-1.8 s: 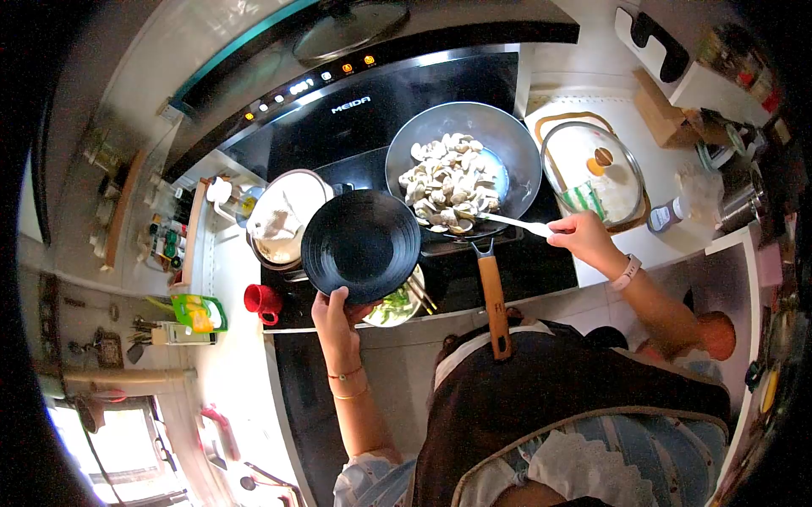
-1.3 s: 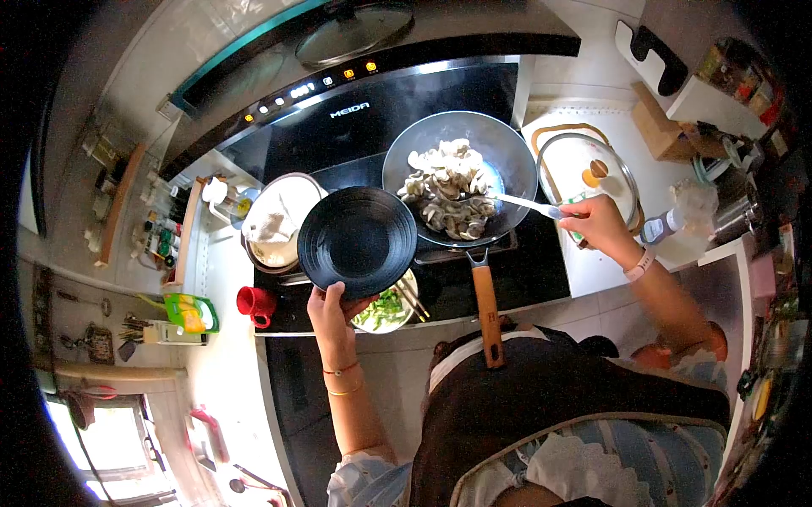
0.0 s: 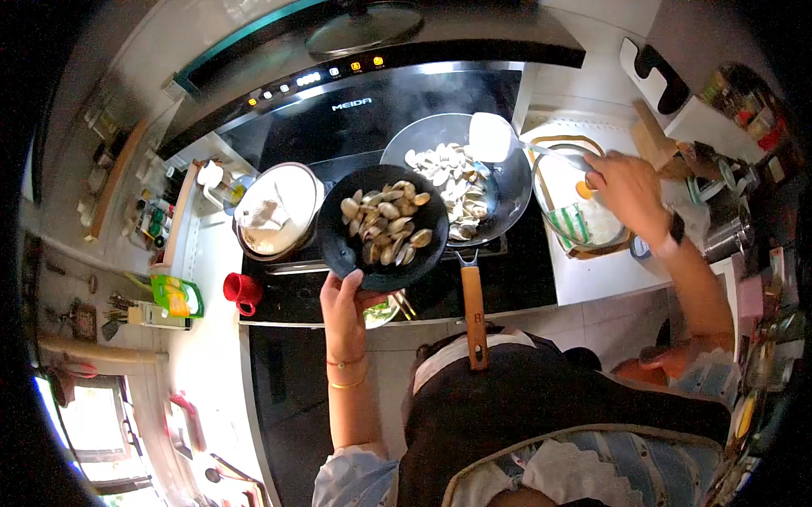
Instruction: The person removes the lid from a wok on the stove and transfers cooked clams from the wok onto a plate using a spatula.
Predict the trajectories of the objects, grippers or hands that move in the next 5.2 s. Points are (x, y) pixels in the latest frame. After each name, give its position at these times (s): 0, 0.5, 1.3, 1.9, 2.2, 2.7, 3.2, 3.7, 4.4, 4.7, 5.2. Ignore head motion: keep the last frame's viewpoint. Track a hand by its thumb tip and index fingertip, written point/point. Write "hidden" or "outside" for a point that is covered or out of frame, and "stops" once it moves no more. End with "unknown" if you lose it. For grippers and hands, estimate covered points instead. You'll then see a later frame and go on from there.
black plate: (383, 227) (347, 295) (352, 295) (356, 287) (358, 272) (363, 243) (397, 211) (400, 209) (338, 304) (330, 326) (336, 323)
metal spatula: (530, 147) (477, 140) (456, 149) (486, 167) (500, 188) (507, 182) (497, 165) (484, 140) (521, 171) (501, 180) (483, 170)
left hand: (357, 269)/(360, 262) (329, 340)/(329, 328) (335, 338)/(335, 327) (338, 329)/(338, 320) (341, 315)/(340, 304) (344, 284)/(344, 274) (369, 248)/(375, 243) (369, 252)/(374, 246) (322, 352)/(320, 341) (320, 372)/(319, 363) (324, 370)/(322, 360)
right hand: (595, 175)/(593, 160) (522, 134)/(513, 127) (490, 120)/(482, 118) (525, 150)/(519, 140) (542, 193)/(538, 186) (561, 191)/(558, 183) (577, 174)/(567, 154) (600, 175)/(590, 149) (568, 140)/(561, 132) (543, 165)/(535, 157) (528, 150)/(520, 140)

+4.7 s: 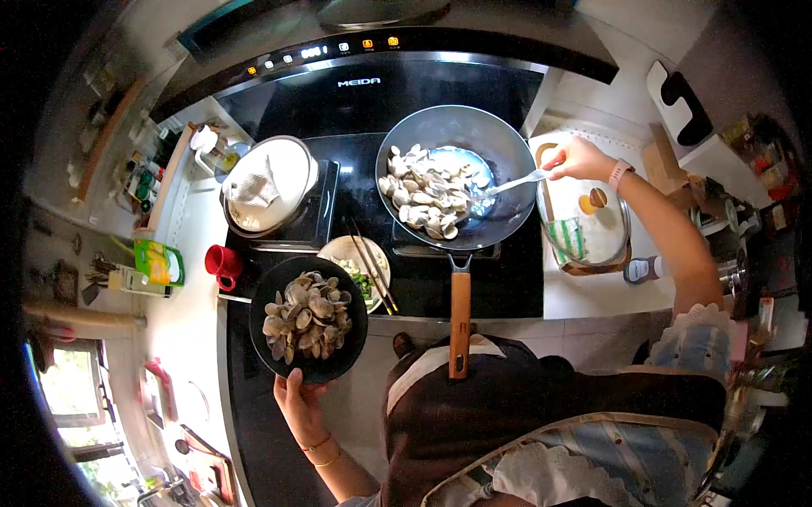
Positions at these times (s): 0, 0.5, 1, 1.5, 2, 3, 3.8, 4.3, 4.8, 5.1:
black plate: (308, 319) (314, 317) (326, 308) (328, 306) (341, 271) (419, 199) (346, 284) (313, 328) (318, 323) (323, 314)
metal spatula: (506, 186) (489, 174) (451, 170) (475, 162) (497, 203) (516, 167) (549, 166) (490, 167) (475, 173) (445, 185)
left hand: (294, 367)/(293, 356) (298, 366)/(297, 353) (308, 355)/(309, 343) (308, 352)/(308, 340) (318, 318)/(320, 305) (381, 227)/(388, 230) (319, 331)/(323, 321) (296, 377)/(298, 368) (300, 372)/(302, 361) (306, 361)/(310, 349)
right hand: (553, 178)/(546, 168) (541, 161)/(534, 148) (494, 130)/(487, 119) (518, 146)/(511, 134) (549, 210)/(544, 200) (614, 216)/(612, 193) (598, 175)/(599, 165) (534, 174)/(533, 165) (530, 156)/(522, 146) (501, 158)/(487, 149)

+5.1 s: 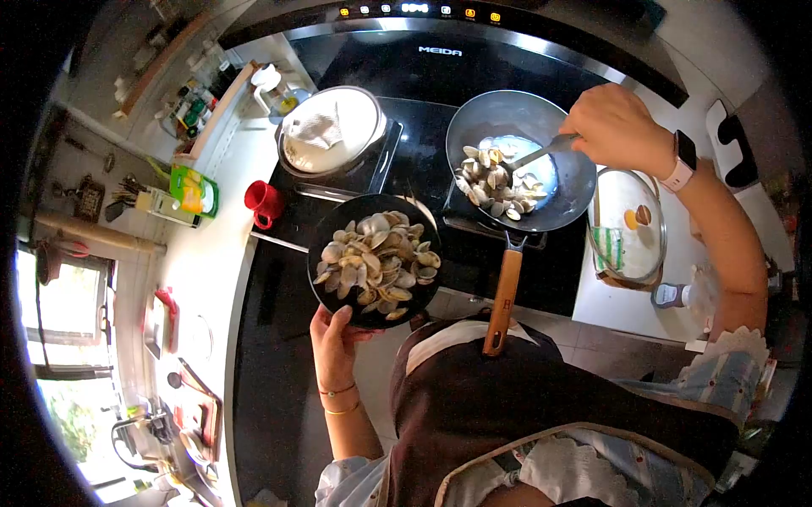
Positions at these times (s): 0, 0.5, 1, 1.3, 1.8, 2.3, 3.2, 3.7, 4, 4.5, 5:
black plate: (374, 261) (379, 257) (389, 247) (403, 232) (437, 193) (493, 191) (524, 174) (577, 242) (606, 294) (581, 286) (573, 276)
metal spatula: (528, 157) (525, 153) (562, 165) (554, 196) (578, 169) (588, 157) (635, 184) (654, 164) (655, 170) (633, 189) (604, 175)
left hand: (346, 306)/(350, 295) (353, 299)/(356, 289) (358, 290)/(360, 280) (369, 274)/(370, 264) (400, 229)/(405, 222) (446, 217)/(448, 216) (480, 201)/(484, 197) (538, 270)/(533, 259) (581, 325)/(577, 312) (567, 314)/(561, 299) (549, 326)/(542, 311)
right hand: (584, 145)/(573, 134) (580, 136)/(572, 127) (608, 172)/(604, 158) (602, 218)/(598, 208) (650, 209)/(646, 195) (659, 226)/(662, 204) (680, 259)/(683, 251) (677, 264)/(683, 252) (673, 258)/(676, 246) (652, 263)/(655, 251) (649, 215)/(651, 199)

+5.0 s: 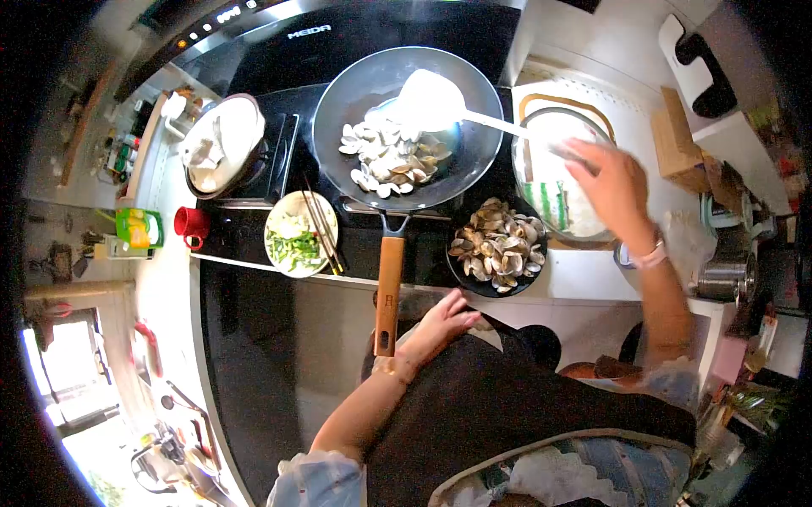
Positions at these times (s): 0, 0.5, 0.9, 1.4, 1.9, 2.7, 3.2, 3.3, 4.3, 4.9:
black plate: (496, 248) (496, 248) (496, 248) (496, 248) (496, 248) (496, 248) (496, 248) (496, 248) (510, 271) (403, 136)
metal spatula: (492, 123) (466, 120) (446, 127) (378, 99) (351, 100) (373, 97) (449, 141) (455, 152) (520, 138) (538, 115)
wok with wooden handle: (407, 129) (369, 128) (365, 122) (371, 122) (374, 126) (393, 126) (399, 125) (404, 126) (405, 119) (405, 119)
left hand: (468, 311)/(465, 292) (375, 289)/(397, 309) (363, 288)/(371, 310) (364, 287)/(375, 308) (366, 289)/(374, 311) (371, 289)/(378, 311) (361, 283)/(387, 297) (356, 284)/(387, 287) (469, 314)/(471, 289) (367, 192)/(371, 171)
right hand: (570, 166)/(571, 143) (538, 85)/(527, 73) (507, 116)/(497, 103) (426, 57)/(414, 51) (393, 56)/(377, 48) (418, 59)/(401, 52) (509, 146)/(502, 131) (516, 164)/(507, 147) (616, 177)/(608, 157) (683, 165)/(671, 123)

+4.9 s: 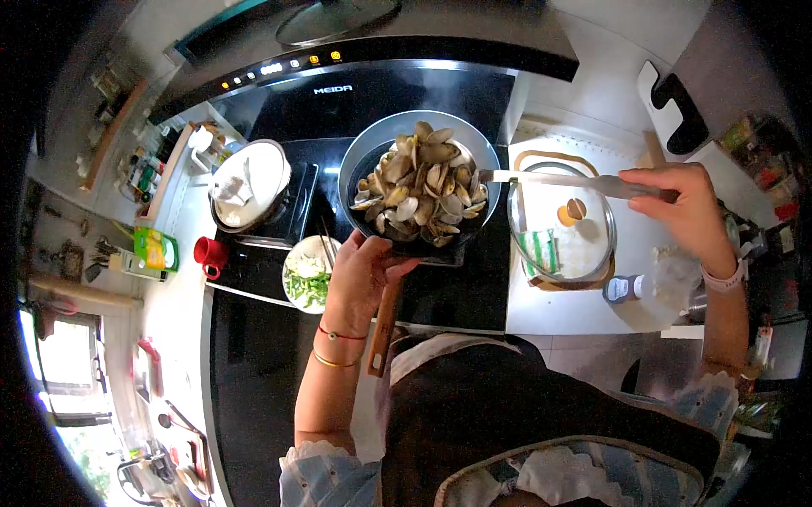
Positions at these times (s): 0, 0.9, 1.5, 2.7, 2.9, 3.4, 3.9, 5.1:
black plate: (419, 194) (375, 204) (292, 267) (271, 299) (273, 297) (290, 292) (302, 285) (302, 281)
metal spatula: (523, 177) (469, 102) (484, 141) (444, 165) (427, 165) (364, 190) (360, 190) (451, 242)
left hand: (390, 238)/(392, 221) (340, 251)/(346, 229) (275, 323)/(274, 302) (263, 352)/(260, 334) (264, 351)/(261, 335) (278, 341)/(276, 323) (288, 332)/(287, 315) (288, 327)/(285, 309)
right hand: (639, 204)/(628, 172) (613, 158)/(601, 122) (544, 143)/(538, 132) (486, 156)/(478, 144) (474, 154)/(466, 144) (410, 172)/(408, 164) (402, 166)/(399, 163) (512, 259)/(509, 245)

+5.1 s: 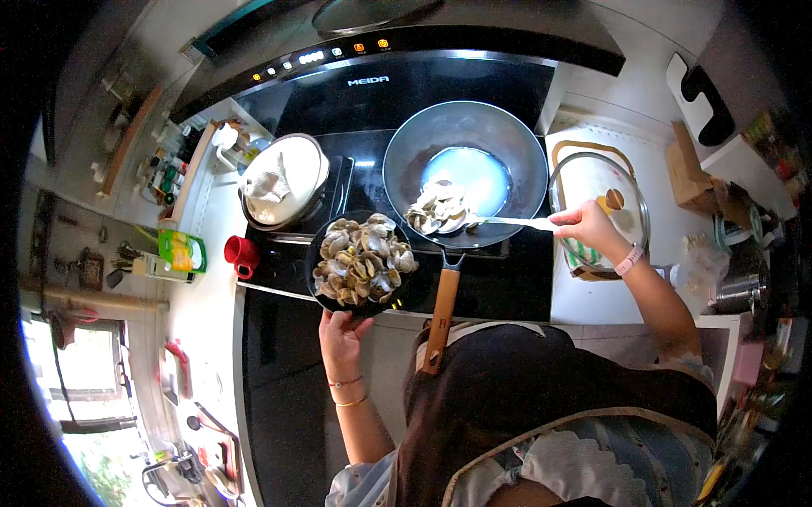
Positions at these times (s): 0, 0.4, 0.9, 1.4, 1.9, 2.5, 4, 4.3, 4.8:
black plate: (359, 264) (369, 260) (366, 247) (414, 174) (439, 166) (478, 225) (519, 273) stops
metal spatula: (500, 221) (489, 211) (448, 177) (496, 127) (542, 132) (555, 142) (533, 144) (543, 153) (465, 168)
single clam: hidden hidden hidden (415, 257) (415, 257) hidden hidden (417, 235) (334, 442)
left hand: (345, 310)/(341, 294) (352, 305)/(348, 289) (341, 295)/(341, 278) (383, 215)/(388, 194) (414, 199)/(415, 183) (453, 270)/(451, 249) (409, 261)/(414, 247) (409, 253)/(413, 240) (341, 440)/(342, 428)
right hand: (557, 233)/(552, 221) (553, 226)/(547, 209) (543, 195)/(534, 172) (598, 194)/(581, 168) (615, 203)/(606, 182) (606, 197)/(608, 180) (603, 180)/(600, 161) (605, 195)/(605, 177) (530, 194)/(525, 181)

